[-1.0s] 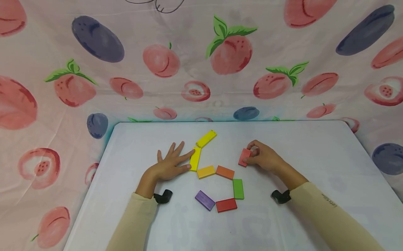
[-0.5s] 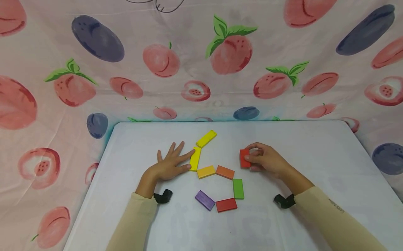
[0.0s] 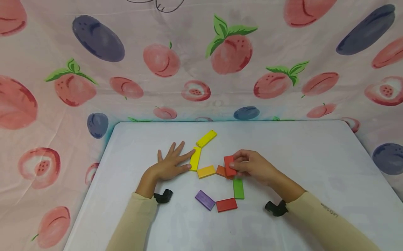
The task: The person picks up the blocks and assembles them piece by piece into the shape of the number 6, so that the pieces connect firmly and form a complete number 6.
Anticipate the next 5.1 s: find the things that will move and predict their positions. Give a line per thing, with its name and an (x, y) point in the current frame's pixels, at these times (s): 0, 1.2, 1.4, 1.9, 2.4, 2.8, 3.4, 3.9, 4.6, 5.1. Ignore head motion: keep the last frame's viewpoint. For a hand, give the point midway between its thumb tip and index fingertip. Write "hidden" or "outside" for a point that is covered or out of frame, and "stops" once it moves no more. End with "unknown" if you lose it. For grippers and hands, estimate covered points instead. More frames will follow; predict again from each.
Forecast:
red rectangular block: (230, 166) (200, 179) (196, 182) (189, 182) (188, 184) (190, 184) (190, 184) (190, 184) (192, 184) (194, 183)
right hand: (231, 163) (202, 177) (199, 178) (195, 182) (194, 184) (190, 179) (190, 185) (191, 185) (193, 184) (195, 182)

